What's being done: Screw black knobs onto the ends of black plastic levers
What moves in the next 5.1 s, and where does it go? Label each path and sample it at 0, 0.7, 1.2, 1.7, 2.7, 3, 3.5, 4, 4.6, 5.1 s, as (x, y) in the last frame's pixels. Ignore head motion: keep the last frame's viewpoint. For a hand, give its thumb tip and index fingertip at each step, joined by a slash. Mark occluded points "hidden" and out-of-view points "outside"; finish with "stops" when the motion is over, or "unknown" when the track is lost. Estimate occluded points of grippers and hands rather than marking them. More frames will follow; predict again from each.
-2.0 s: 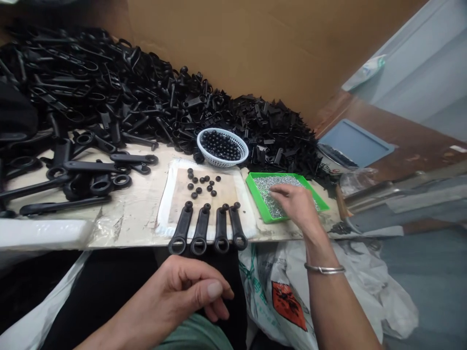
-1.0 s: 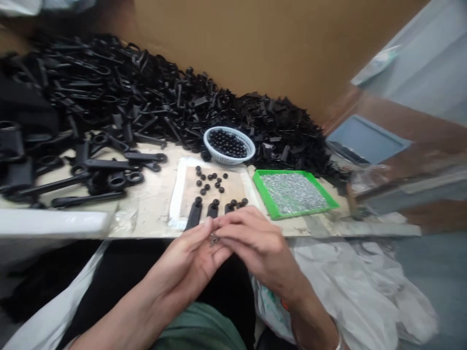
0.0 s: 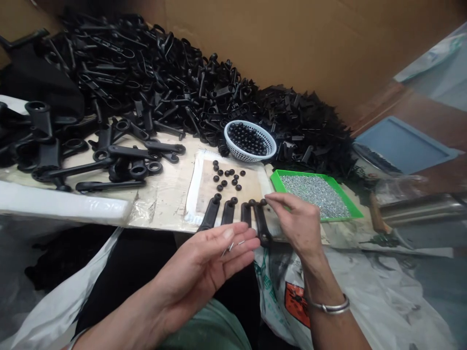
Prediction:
handful of small silver screws: (231, 247) (232, 245) (229, 247) (231, 250) (227, 246) (225, 250) (224, 249) (223, 249) (216, 243) (216, 238)
left hand: (237, 230)/(247, 227) (228, 220)/(248, 221) (225, 217)/(243, 221) (226, 221)/(245, 226) (220, 210)/(253, 218) (217, 213)/(250, 220) (217, 215)/(247, 219) (217, 218)/(240, 221) (209, 214)/(232, 216) (201, 206)/(230, 209)
right hand: (270, 198)/(265, 197) (256, 239)/(249, 234) (261, 237)/(252, 246) (265, 197)/(262, 204) (247, 244)/(230, 242) (240, 250)/(227, 248) (241, 247)/(228, 250) (253, 205)/(250, 208) (244, 202)/(237, 205) (240, 236)/(226, 232)

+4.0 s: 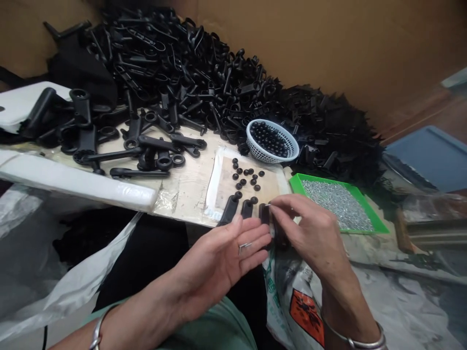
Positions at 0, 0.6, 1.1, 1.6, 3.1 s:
handful of small silver screws: (244, 246) (237, 240) (238, 234) hidden (205, 216)
left hand: (241, 215)/(261, 221) (233, 210)/(253, 214) (226, 201)/(251, 207) (224, 203)/(251, 209) (195, 189)/(217, 190)
right hand: (276, 206)/(272, 208) (265, 202)/(258, 204) (265, 235)/(252, 229) (244, 244)/(230, 240) (243, 192)/(239, 192)

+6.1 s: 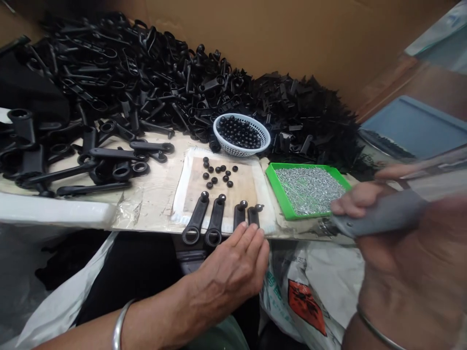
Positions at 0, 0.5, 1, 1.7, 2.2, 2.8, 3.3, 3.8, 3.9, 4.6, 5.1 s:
grey electric screwdriver: (398, 211) (361, 167) (351, 163) (346, 165) (344, 169) (334, 167) (327, 159) (330, 166) (327, 164) (315, 166) (319, 164)
right hand: outside/(386, 182) (370, 135)/(327, 147) (334, 142)/(318, 150) (317, 150)/(309, 157) (348, 139)/(324, 152) (321, 145)/(308, 175) (296, 150)/(290, 162) (318, 141)/(317, 139) (305, 142)/(307, 141) (293, 151)/(289, 160) (301, 149)/(300, 149)

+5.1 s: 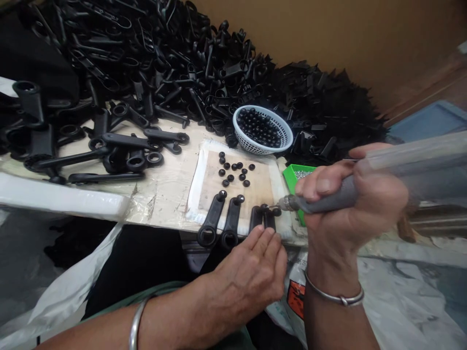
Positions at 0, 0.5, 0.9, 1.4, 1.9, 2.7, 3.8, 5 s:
black plastic lever with knob: (212, 220) (212, 220) (212, 220) (212, 220) (212, 220) (219, 209) (220, 208) (216, 208)
black plastic lever with knob: (232, 223) (232, 223) (232, 223) (232, 223) (232, 223) (233, 210) stops
black plastic lever with knob: (256, 217) (256, 217) (255, 218) (255, 215) (250, 229) stops
black plastic lever with knob: (270, 219) (269, 219) (270, 219) (269, 216) (271, 232) stops
grey electric screwdriver: (387, 181) (369, 178) (362, 169) (436, 190) (434, 230) (358, 172) (313, 154) (313, 159)
left hand: (272, 268)/(286, 246) (273, 266)/(284, 245) (273, 267)/(285, 245) (274, 268)/(285, 243) (251, 266)/(265, 244) (227, 249)/(244, 233) (222, 260)/(245, 237) (231, 246)/(245, 231)
right hand: (363, 160)/(359, 158) (333, 169)/(329, 175) (321, 154)/(310, 184) (396, 167)/(394, 156) (423, 207)/(433, 187) (322, 156)/(333, 145) (272, 139)/(274, 165) (271, 152)/(290, 132)

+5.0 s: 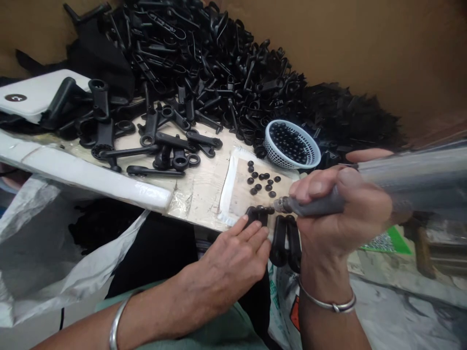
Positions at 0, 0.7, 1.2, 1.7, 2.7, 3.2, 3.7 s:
grey electric screwdriver: (383, 190) (363, 185) (388, 163) (347, 137) (390, 183) (367, 184) (356, 180)
right hand: (337, 176)/(357, 161) (324, 177)/(336, 178) (360, 148)/(365, 153) (307, 138)/(315, 135) (352, 160)/(366, 183) (315, 172)/(324, 196) (310, 162)/(313, 190)

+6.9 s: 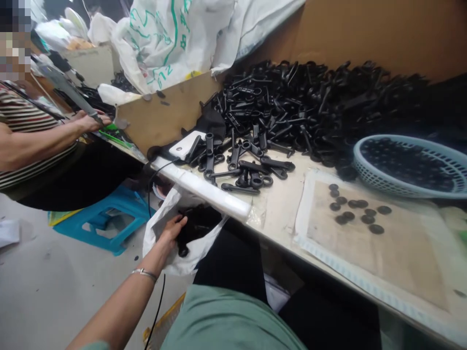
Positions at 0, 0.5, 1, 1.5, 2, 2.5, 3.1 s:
black plastic lever: (252, 167) (252, 167) (255, 165) (258, 164) (297, 205) (377, 277) (395, 273)
black plastic lever: (277, 164) (277, 164) (277, 164) (282, 173) (306, 191) (431, 283) (435, 284)
black plastic lever: (278, 172) (278, 172) (278, 172) (282, 182) (288, 193) stops
left hand: (192, 216)/(190, 215) (226, 185)/(229, 186) (242, 163)/(253, 168) (245, 161)/(250, 166) (282, 189)/(280, 194) (376, 245)/(363, 255) (414, 300)/(408, 291)

